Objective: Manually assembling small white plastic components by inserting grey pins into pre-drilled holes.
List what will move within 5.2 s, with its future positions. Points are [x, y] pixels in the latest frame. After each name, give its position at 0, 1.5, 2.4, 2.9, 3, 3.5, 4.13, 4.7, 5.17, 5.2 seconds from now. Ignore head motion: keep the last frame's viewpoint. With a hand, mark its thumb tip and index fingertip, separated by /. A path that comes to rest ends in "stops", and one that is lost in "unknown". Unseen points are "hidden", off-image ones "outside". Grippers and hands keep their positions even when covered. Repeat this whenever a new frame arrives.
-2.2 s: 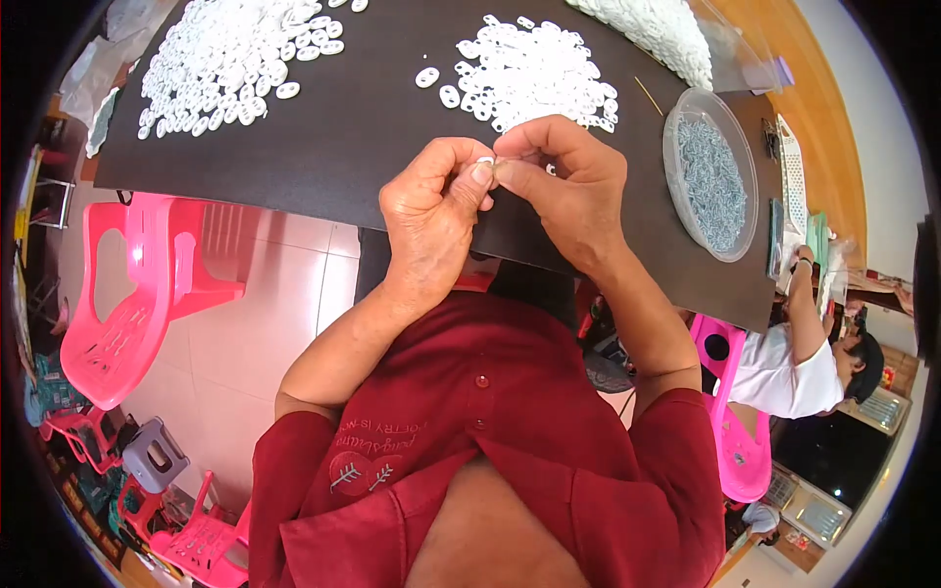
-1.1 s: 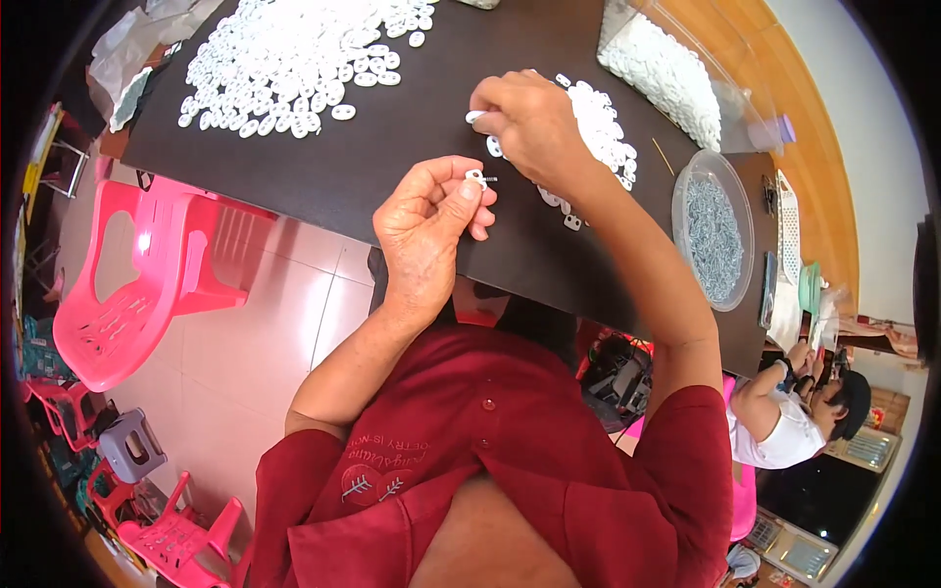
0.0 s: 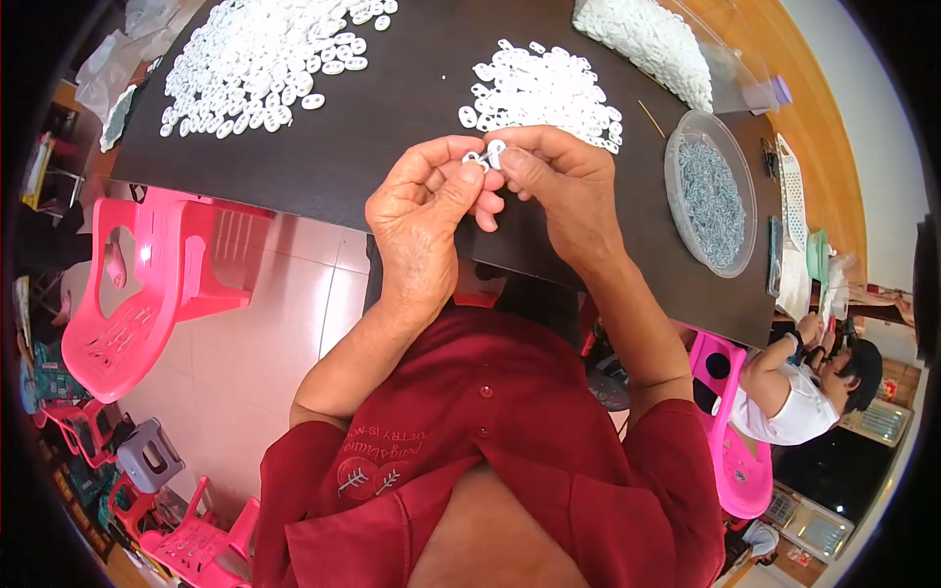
small white plastic insert: [472, 159] [473, 167] [478, 167] [485, 179] [484, 180] [487, 180] [479, 179] [479, 186] [470, 179] [469, 179]
white oval plastic shell: [496, 153] [483, 155] [481, 157] [487, 164] [486, 164] [490, 164] [480, 163] [480, 171] [465, 167] [464, 167]
left hand: [470, 160]/[476, 144] [478, 172]/[474, 148] [471, 163]/[472, 140] [471, 172]/[475, 149] [471, 173]/[475, 150] [469, 169]/[475, 150] [459, 162]/[465, 150] [456, 165]/[459, 157] [447, 171]/[452, 154] [446, 171]/[451, 154]
right hand: [508, 156]/[492, 138] [501, 162]/[494, 151] [492, 186]/[489, 149] [495, 190]/[491, 148] [494, 191]/[492, 150] [494, 190]/[497, 148] [486, 188]/[489, 149] [476, 192]/[488, 151] [479, 187]/[477, 152] [477, 187]/[476, 151]

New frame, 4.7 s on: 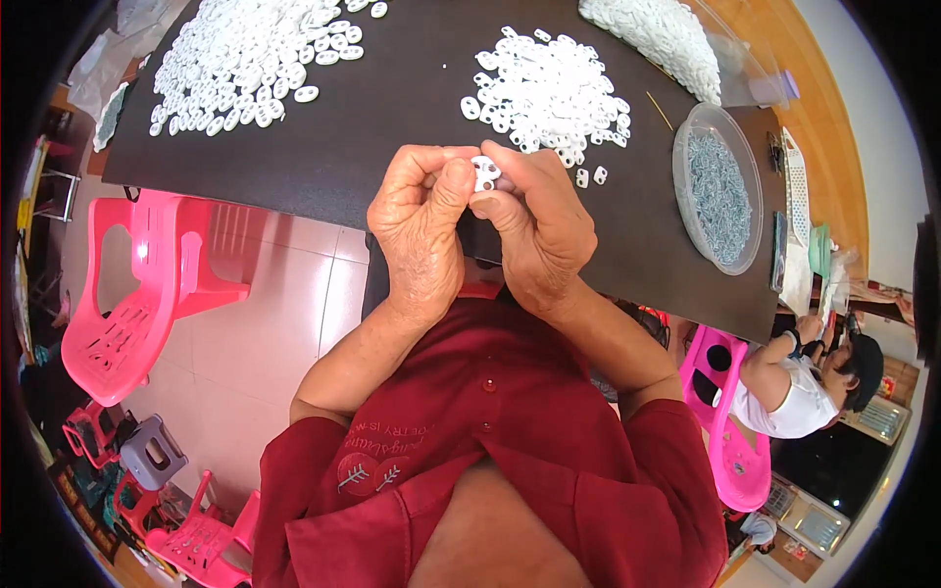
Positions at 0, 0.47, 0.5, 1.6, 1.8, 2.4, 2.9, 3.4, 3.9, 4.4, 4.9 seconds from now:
small white plastic insert: [484, 182] [473, 175] [472, 175] [460, 171] [459, 177] [467, 177] [460, 173] [454, 175] [454, 174] [450, 175] [458, 182]
white oval plastic shell: [485, 168] [471, 164] [470, 164] [459, 159] [461, 163] [466, 156] [460, 156] [455, 158] [458, 162] [450, 160] [458, 163]
left hand: [459, 160]/[462, 151] [450, 167]/[455, 149] [449, 167]/[454, 149] [442, 169]/[440, 144] [443, 171]/[443, 148] [461, 176]/[447, 146] [450, 175]/[438, 145] [443, 172]/[437, 139] [440, 171]/[444, 143] [430, 169]/[435, 143] [447, 172]/[447, 147]
right hand: [481, 188]/[493, 145] [483, 183]/[482, 146] [481, 183]/[481, 146] [469, 180]/[468, 137] [476, 181]/[469, 145] [480, 164]/[473, 141] [479, 164]/[470, 144] [468, 189]/[462, 147] [468, 184]/[465, 144] [463, 181]/[460, 146] [479, 167]/[468, 148]

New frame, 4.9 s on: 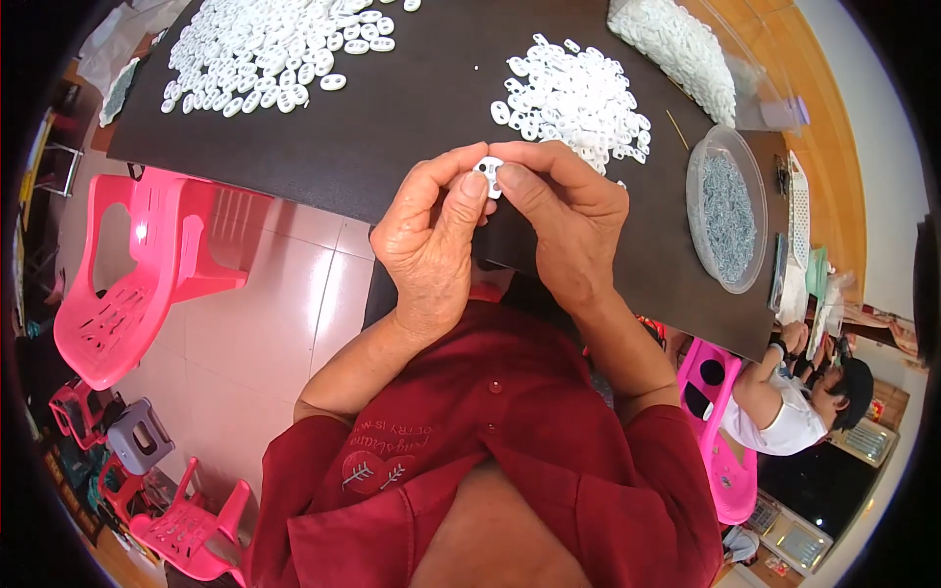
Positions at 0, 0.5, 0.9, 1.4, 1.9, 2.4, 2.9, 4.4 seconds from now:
white oval plastic shell: [490, 168] [493, 159] [500, 148] [498, 146] [495, 143] [503, 135] [499, 132] [479, 179]
left hand: [478, 176]/[478, 150] [476, 177]/[474, 149] [488, 170]/[489, 157] [490, 161]/[491, 159] [487, 157]/[490, 165] [489, 158]/[488, 163] [487, 151]/[491, 156] [471, 157]/[472, 158]
right hand: [510, 174]/[500, 154] [513, 166]/[507, 144] [517, 155]/[516, 134] [517, 156]/[519, 137] [515, 154]/[514, 133] [521, 146]/[523, 126] [519, 145]/[518, 123] [490, 157]/[489, 146]

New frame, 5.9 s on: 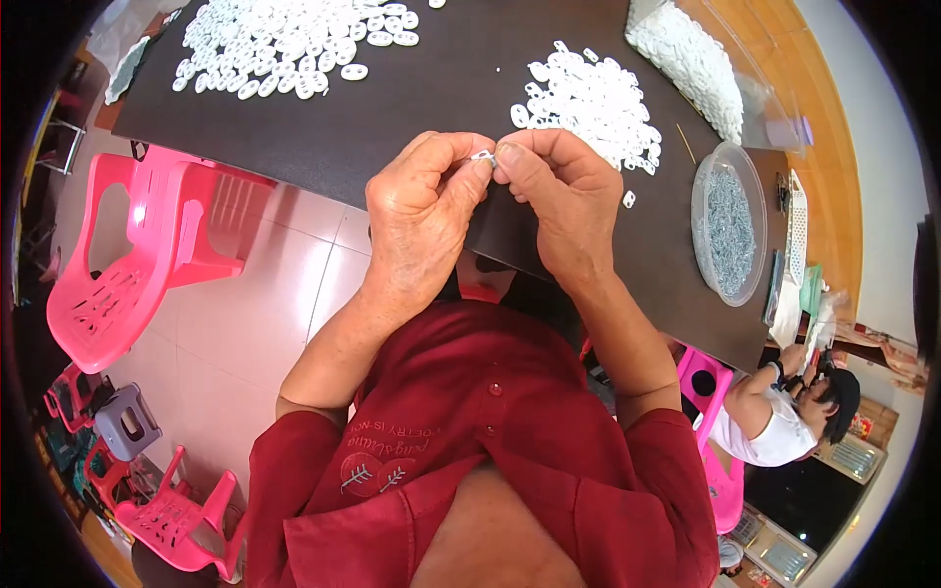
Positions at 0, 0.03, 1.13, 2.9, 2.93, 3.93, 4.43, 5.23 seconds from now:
small white plastic insert: [481, 157] [481, 157] [447, 148] [486, 156] [486, 156] [494, 158] [497, 166] [496, 172]
grey metal pin: [491, 156] [491, 156] [458, 140] hidden hidden hidden hidden hidden
left hand: [484, 165]/[488, 152] [484, 166]/[488, 153] [444, 144]/[452, 136] [485, 159]/[486, 133] [485, 159]/[487, 132] [479, 150]/[482, 122] [480, 155]/[486, 132] [475, 159]/[486, 147]
right hand: [510, 149]/[502, 149] [510, 150]/[501, 149] [503, 165]/[500, 145] [509, 146]/[497, 130] [509, 148]/[497, 130] [499, 173]/[496, 129] [503, 176]/[504, 142] [497, 175]/[507, 142]

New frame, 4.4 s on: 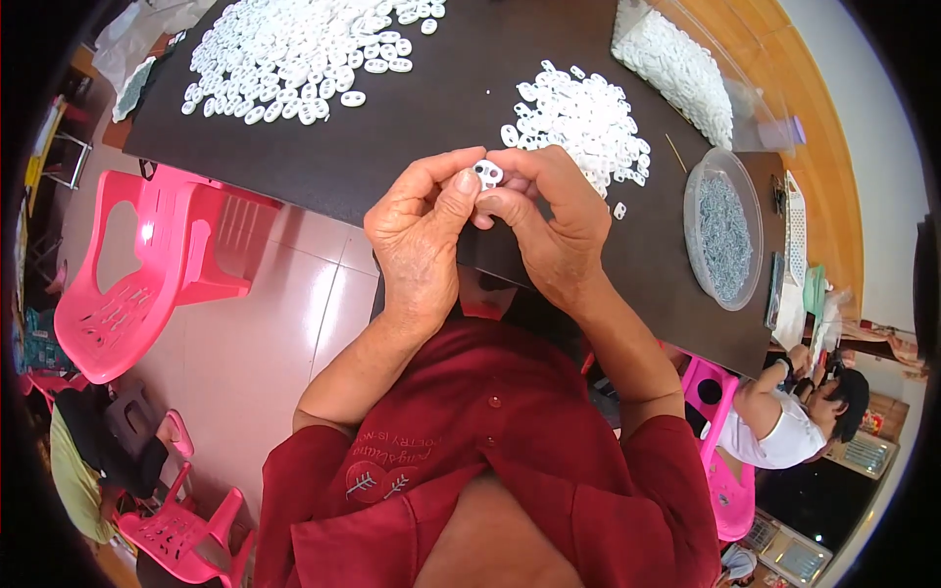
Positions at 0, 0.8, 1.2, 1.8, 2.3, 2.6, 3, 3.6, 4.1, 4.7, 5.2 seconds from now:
small white plastic insert: [487, 184] [485, 189] [485, 189] [509, 193] [767, 68] hidden hidden hidden hidden hidden hidden
white oval plastic shell: [488, 171] [485, 177] [483, 181] [510, 190] [768, 67] hidden hidden hidden hidden hidden hidden
small white plastic insert: hidden hidden hidden hidden hidden hidden hidden hidden [489, 121] [520, 202] [527, 209]
left hand: [471, 174]/[476, 152] [465, 178]/[476, 166] [460, 181]/[473, 172] [488, 189]/[499, 169] [491, 152]/[490, 140] [506, 125]/[507, 114] [508, 104]/[508, 99] [504, 104]/[491, 94] [496, 127]/[487, 117] [526, 207]/[518, 195] [537, 214]/[528, 203]
right hand: [494, 193]/[493, 161] [488, 193]/[495, 161] [483, 192]/[493, 168] [523, 205]/[528, 182] [778, 76]/[778, 66] [757, 104]/[764, 90] [736, 193]/[739, 184] [717, 221]/[717, 211] [700, 202]/[700, 192] [690, 195]/[688, 194] [706, 199]/[708, 196]

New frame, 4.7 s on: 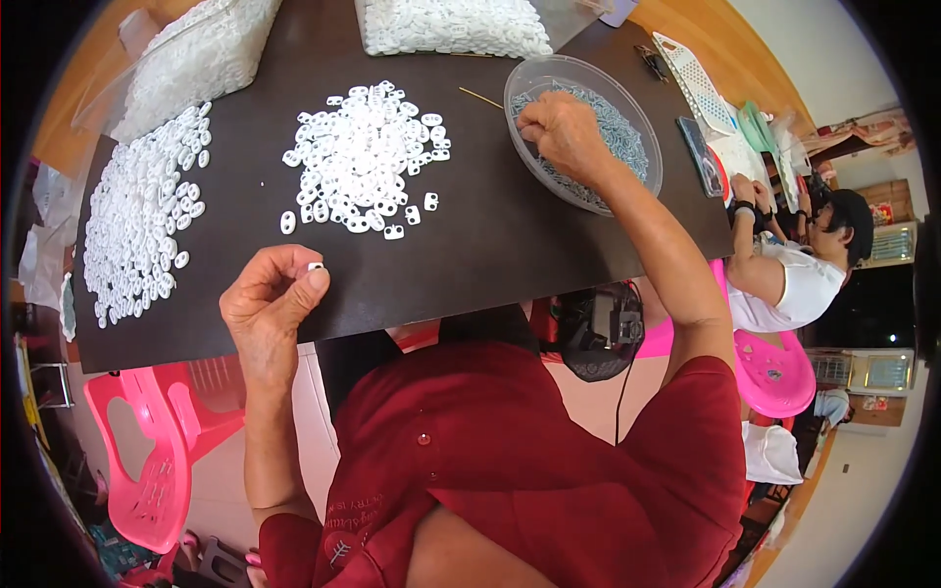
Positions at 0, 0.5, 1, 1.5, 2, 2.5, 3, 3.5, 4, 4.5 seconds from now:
grey metal pin: hidden hidden hidden hidden [355, 233] [326, 257] [328, 258] [329, 264] [325, 252] [327, 254]
left hand: [321, 269]/[312, 262] [331, 269]/[321, 263] [333, 271]/[323, 266] [318, 251]/[316, 244] [316, 257]/[315, 242] [317, 263]/[320, 256] [317, 263]/[322, 257] [323, 267]/[328, 261] [311, 266]/[314, 252] [314, 267]/[316, 254]
right hand: [530, 124]/[528, 124] [548, 118]/[549, 113] [523, 120]/[528, 119] [562, 105]/[563, 101] [372, 227]/[355, 218] [338, 254]/[325, 234] [340, 252]/[326, 235] [332, 263]/[327, 245] [334, 252]/[326, 242] [339, 246]/[330, 247]

